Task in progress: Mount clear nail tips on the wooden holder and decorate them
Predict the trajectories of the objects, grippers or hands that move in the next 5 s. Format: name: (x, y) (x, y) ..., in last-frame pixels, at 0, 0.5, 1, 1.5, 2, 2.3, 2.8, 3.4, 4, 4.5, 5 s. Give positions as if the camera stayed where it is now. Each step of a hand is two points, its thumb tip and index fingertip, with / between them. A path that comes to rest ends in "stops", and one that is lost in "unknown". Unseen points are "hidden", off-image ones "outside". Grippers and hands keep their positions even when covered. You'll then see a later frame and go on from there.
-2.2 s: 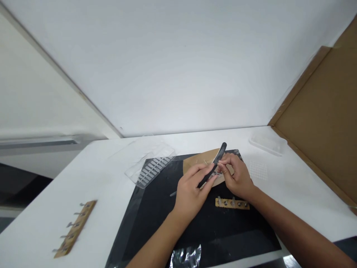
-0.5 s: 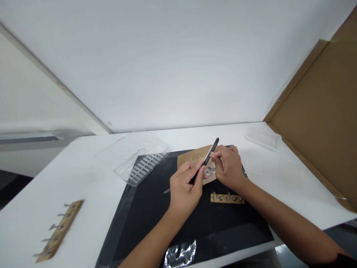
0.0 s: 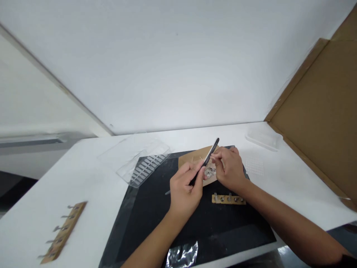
black nail file: (206, 162) (206, 161) (205, 162) (204, 163) (176, 151) (172, 155) (187, 151) stops
clear nail tip: (211, 156) (210, 156) (210, 158) (204, 168) (216, 163) (218, 164) (216, 175) (218, 182) (221, 181) (228, 190) (232, 197)
left hand: (203, 169)/(209, 162) (203, 169)/(209, 162) (203, 169)/(209, 163) (204, 169)/(209, 163) (175, 157)/(175, 150) (167, 157)/(167, 156) (213, 175)/(216, 174) (219, 182)/(215, 171) (222, 181)/(212, 173) (228, 189)/(222, 181) (229, 198)/(234, 198)
right hand: (213, 159)/(214, 165) (213, 159)/(214, 166) (212, 159)/(213, 166) (210, 162)/(211, 170) (220, 162)/(221, 167) (223, 164)/(225, 170) (220, 176)/(223, 186) (221, 181)/(226, 192) (218, 191)/(223, 182) (227, 197)/(230, 188) (235, 204)/(240, 195)

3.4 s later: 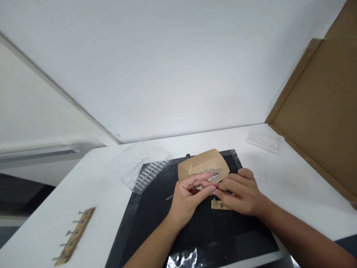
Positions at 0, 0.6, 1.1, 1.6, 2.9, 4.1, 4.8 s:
clear nail tip: (215, 187) (218, 186) (225, 194) (230, 202) (236, 203) stops
left hand: (215, 187)/(213, 176) (219, 186)/(210, 178) (226, 194)/(221, 186) (228, 204)/(233, 203) (233, 210)/(240, 206) (238, 216)/(242, 208) (186, 176)/(190, 169)
right hand: (217, 187)/(223, 198) (215, 196)/(220, 187) (224, 202)/(227, 194) (234, 209)/(240, 200) (235, 207)/(241, 202) (237, 210)/(239, 196) (224, 159)/(227, 163)

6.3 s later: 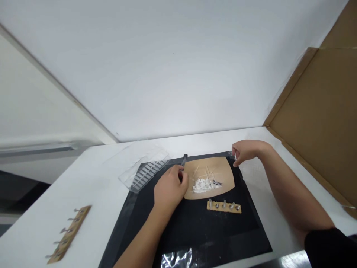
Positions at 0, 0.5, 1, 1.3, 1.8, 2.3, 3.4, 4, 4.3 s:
brown paper tray with white bits: (209, 177) (211, 177) (221, 169) (234, 154) (228, 156) (215, 170) stops
left hand: (182, 173)/(183, 170) (185, 173)/(184, 170) (187, 166)/(181, 157) (188, 170)/(185, 165) (184, 173)/(178, 171) (182, 172)/(179, 172) (185, 173)/(181, 171) (185, 173)/(181, 171) (181, 168)/(180, 169)
right hand: (235, 167)/(236, 158) (225, 166)/(226, 162) (228, 148)/(235, 152) (242, 140)/(250, 144) (237, 143)/(243, 146) (232, 142)/(233, 145) (233, 162)/(232, 151) (233, 161)/(234, 156) (240, 149)/(242, 147)

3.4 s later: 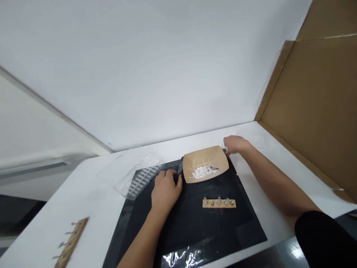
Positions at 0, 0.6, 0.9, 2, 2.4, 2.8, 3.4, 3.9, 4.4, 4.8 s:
strip of clear nail tips: hidden (232, 158) (237, 155) (187, 172) (186, 174) (191, 181) (193, 182) (194, 177) (230, 154) (233, 156)
left hand: (179, 175)/(176, 174) (180, 175)/(176, 174) (174, 171)/(174, 172) (181, 176)/(184, 172) (178, 175)/(176, 174) (180, 176)/(181, 172) (186, 177)/(187, 176) (186, 176)/(186, 175) (185, 174)/(185, 173) (189, 175)/(188, 174)
right hand: (226, 159)/(226, 149) (226, 159)/(227, 154) (230, 146)/(233, 144) (187, 171)/(189, 169) (183, 169)/(185, 168) (186, 175)/(189, 169) (191, 181)/(189, 175) (191, 173)/(193, 170) (228, 152)/(226, 150) (227, 150)/(225, 145)

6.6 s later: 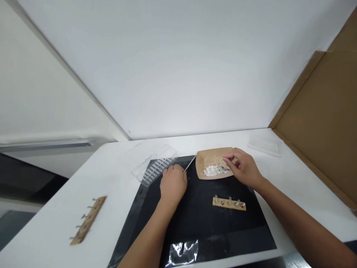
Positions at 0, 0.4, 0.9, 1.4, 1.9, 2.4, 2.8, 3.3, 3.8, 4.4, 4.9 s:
black nail file: (189, 166) (197, 152) (214, 160) (214, 162) (213, 160) (210, 161) (211, 161) (211, 160) (210, 159) (209, 160) (207, 160)
clear nail tip: (224, 158) (220, 162) (218, 159) (218, 159) (214, 161) (211, 163) (213, 162) (212, 161) stops
left hand: (184, 171)/(182, 173) (192, 163)/(191, 157) (208, 169)/(210, 168) (210, 170)/(212, 170) (209, 170)/(211, 171) (207, 170)/(209, 172) (208, 171)/(209, 172) (207, 171)/(209, 172) (208, 171)/(208, 172) stops
right hand: (225, 159)/(224, 161) (222, 162)/(224, 167) (220, 159)/(221, 165) (221, 159)/(222, 166) (216, 160)/(218, 167) (214, 162)/(216, 168) (215, 160)/(217, 167) (215, 160)/(217, 166) (214, 159)/(218, 167) stops

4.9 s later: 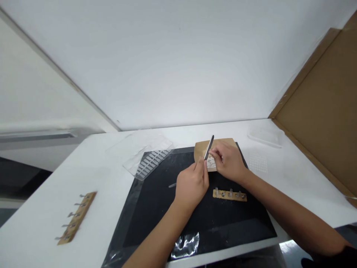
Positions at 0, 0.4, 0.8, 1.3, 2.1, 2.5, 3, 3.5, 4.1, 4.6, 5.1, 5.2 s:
black nail file: (208, 152) (208, 151) (207, 154) (207, 154) (202, 149) (178, 151) (183, 157) stops
clear nail tip: (210, 151) (208, 154) (206, 161) (208, 156) (211, 152) (219, 155) (225, 168) (226, 181) (227, 180) (226, 177) (231, 183) (234, 187)
left hand: (205, 164)/(205, 163) (205, 164)/(205, 166) (205, 164)/(205, 167) (204, 165)/(205, 164) (198, 161)/(197, 156) (176, 159)/(175, 166) (203, 162)/(202, 169) (226, 177)/(229, 175) (229, 180)/(221, 175) (228, 177)/(218, 178) (228, 185)/(232, 183) (230, 189)/(235, 187)
right hand: (212, 152)/(216, 160) (211, 151)/(216, 158) (210, 157)/(213, 162) (211, 153)/(214, 160) (214, 150)/(218, 157) (220, 154)/(226, 160) (231, 170)/(235, 178) (228, 185)/(234, 198) (224, 185)/(231, 177) (223, 183)/(229, 179) (241, 195)/(249, 186) (243, 198)/(251, 189)

